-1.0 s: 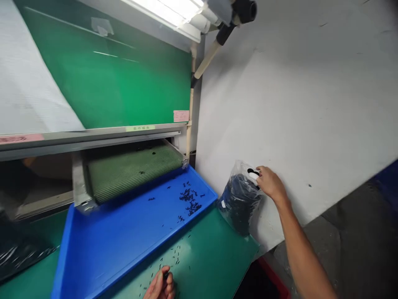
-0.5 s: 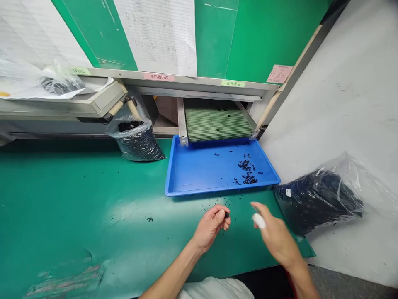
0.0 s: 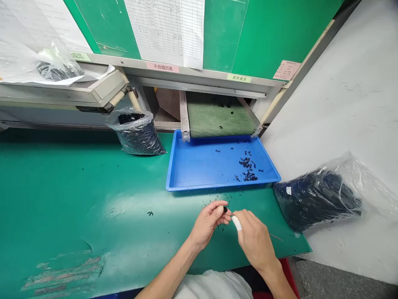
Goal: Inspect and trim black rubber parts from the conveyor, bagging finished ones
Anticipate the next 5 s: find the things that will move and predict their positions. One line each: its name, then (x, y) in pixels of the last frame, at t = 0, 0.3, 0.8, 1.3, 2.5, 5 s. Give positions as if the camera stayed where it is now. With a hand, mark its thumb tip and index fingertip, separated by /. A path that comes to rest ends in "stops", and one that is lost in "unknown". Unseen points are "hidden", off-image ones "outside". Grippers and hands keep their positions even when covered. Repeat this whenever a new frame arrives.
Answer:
round black rubber disc: hidden hidden hidden hidden (227, 102) (245, 156)
left hand: (223, 207)/(226, 205) (224, 209)/(226, 208) (226, 210)/(227, 209) (226, 211)/(226, 210) (167, 165)/(167, 165) (238, 158)/(236, 159)

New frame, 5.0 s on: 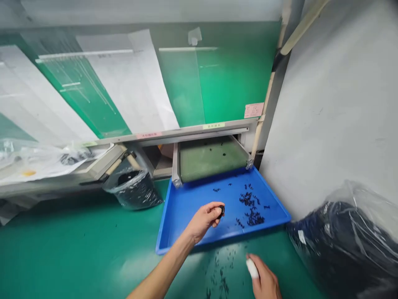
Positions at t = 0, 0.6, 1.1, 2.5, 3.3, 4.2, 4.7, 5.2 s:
round black rubber disc: (221, 211) outside (196, 294) outside (228, 266) hidden hidden hidden
small black rubber part: (224, 154) (224, 154) (224, 154) (224, 154) (224, 154) (224, 154) (226, 158) (230, 202)
left hand: (223, 208)/(224, 206) outside (204, 278)/(207, 282) (213, 293)/outside (223, 250)/(225, 249) (347, 192)/(345, 192) (231, 161)/(232, 159) (234, 202)/(232, 199)

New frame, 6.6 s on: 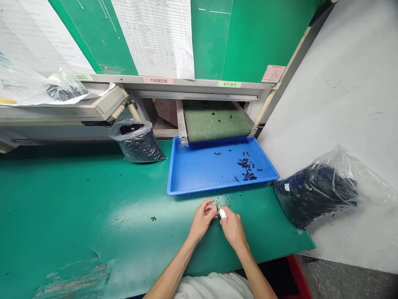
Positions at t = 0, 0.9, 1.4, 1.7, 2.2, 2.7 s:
round black rubber disc: hidden hidden hidden hidden (232, 188) (230, 207)
left hand: (217, 207)/(215, 203) (216, 132)/(217, 133) (218, 111)/(216, 111) (229, 124)/(226, 124) (231, 185)/(233, 187) (230, 202)/(231, 207)

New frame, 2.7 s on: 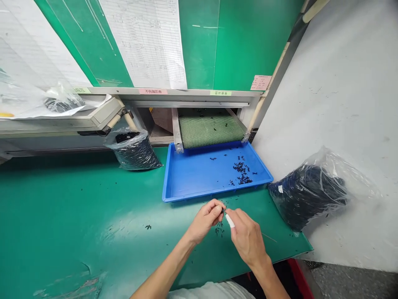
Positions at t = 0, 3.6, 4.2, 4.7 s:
round black rubber disc: (223, 211) (221, 231) (217, 223) (219, 219)
left hand: (222, 206)/(224, 210) (221, 224)/(219, 231) (215, 214)/(218, 223) (215, 211)/(219, 219)
right hand: (238, 222)/(225, 213) (223, 222)/(221, 227) (223, 222)/(219, 220) (228, 222)/(221, 216)

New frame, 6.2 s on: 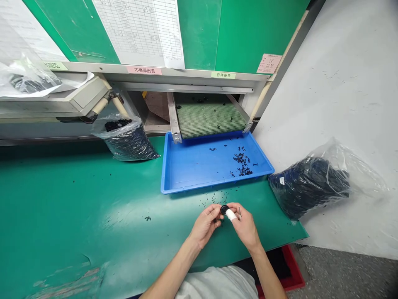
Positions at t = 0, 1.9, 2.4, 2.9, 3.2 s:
round black rubber disc: (224, 209) (382, 166) (341, 173) stops
small black rubber part: (215, 221) hidden hidden hidden (205, 198)
right hand: (232, 215)/(227, 207) outside (323, 195)/(307, 177) (326, 201)/(316, 188) (261, 212)/(254, 204)

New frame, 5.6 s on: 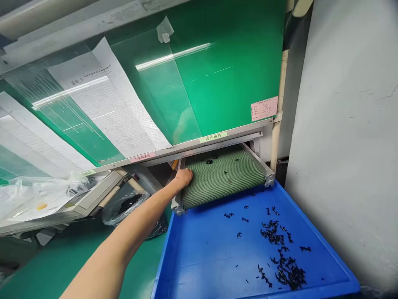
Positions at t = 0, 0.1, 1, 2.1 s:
left hand: (194, 176)/(192, 172) (194, 179)/(192, 175) (214, 277)/(215, 271) outside

